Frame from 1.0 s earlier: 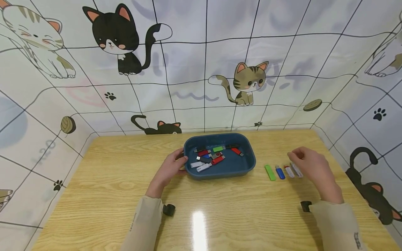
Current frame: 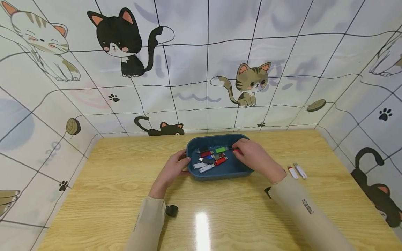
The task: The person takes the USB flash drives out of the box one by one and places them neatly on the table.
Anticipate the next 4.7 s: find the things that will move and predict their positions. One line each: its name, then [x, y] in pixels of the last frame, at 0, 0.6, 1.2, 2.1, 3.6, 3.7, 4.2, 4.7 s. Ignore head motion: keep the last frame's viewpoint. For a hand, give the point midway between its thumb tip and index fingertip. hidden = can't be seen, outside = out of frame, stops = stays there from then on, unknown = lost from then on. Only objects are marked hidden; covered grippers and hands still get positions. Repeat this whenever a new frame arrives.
black USB flash drive: [231, 148] hidden hidden [230, 147] [271, 147] [275, 148] [290, 151] [306, 160]
right hand: [236, 151] [235, 151] [234, 150] [235, 147] [270, 148] [274, 148] [290, 151] [306, 158]

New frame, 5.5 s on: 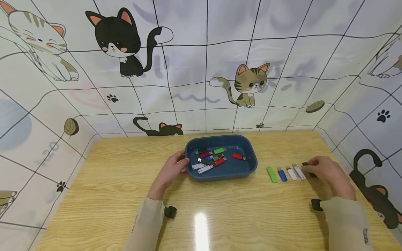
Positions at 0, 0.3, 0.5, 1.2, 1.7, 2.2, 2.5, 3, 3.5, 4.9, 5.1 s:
right hand: [310, 166] [309, 168] [309, 168] [309, 168] [310, 157] [273, 150] [249, 151] [236, 152] [237, 155] stops

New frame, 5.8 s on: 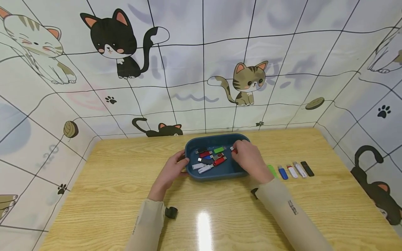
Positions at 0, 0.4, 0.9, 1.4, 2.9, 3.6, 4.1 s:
red USB flash drive: [234, 149] [245, 149] [269, 152] [279, 167] [280, 188] hidden hidden
right hand: [237, 153] [245, 152] [268, 154] [280, 170] [281, 191] [261, 169] [232, 161]

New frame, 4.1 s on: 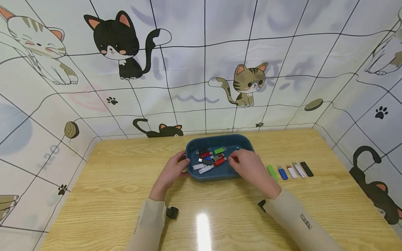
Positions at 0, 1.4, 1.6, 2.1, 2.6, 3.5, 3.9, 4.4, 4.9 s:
red USB flash drive: [220, 162] hidden hidden hidden [224, 157] [230, 153] [234, 154] [244, 157] [264, 162]
right hand: [232, 161] [221, 164] [224, 163] [226, 162] [229, 162] [232, 157] [235, 157] [245, 160] [265, 163]

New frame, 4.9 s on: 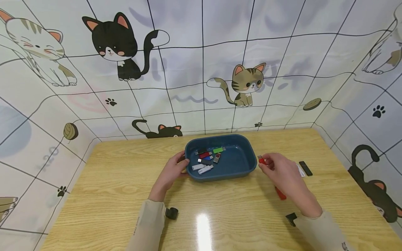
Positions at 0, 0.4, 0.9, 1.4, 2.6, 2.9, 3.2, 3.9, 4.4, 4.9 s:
red USB flash drive: [263, 161] [277, 167] [288, 176] [288, 185] [290, 192] stops
right hand: [264, 163] [279, 169] [289, 178] [290, 185] [293, 178] [290, 174] [279, 168] [235, 158] [224, 156] [221, 157]

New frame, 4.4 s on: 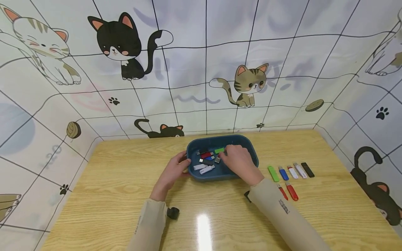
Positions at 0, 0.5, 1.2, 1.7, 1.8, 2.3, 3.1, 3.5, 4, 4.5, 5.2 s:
dark red and silver swivel USB drive: [218, 159] hidden hidden [218, 155] [220, 153] [228, 149] [250, 149] [264, 153] [280, 159] [293, 167] [299, 180]
right hand: [226, 156] [223, 157] [221, 159] [224, 158] [224, 158] [229, 150] [250, 152] [266, 155] [281, 161] [294, 169] [302, 182]

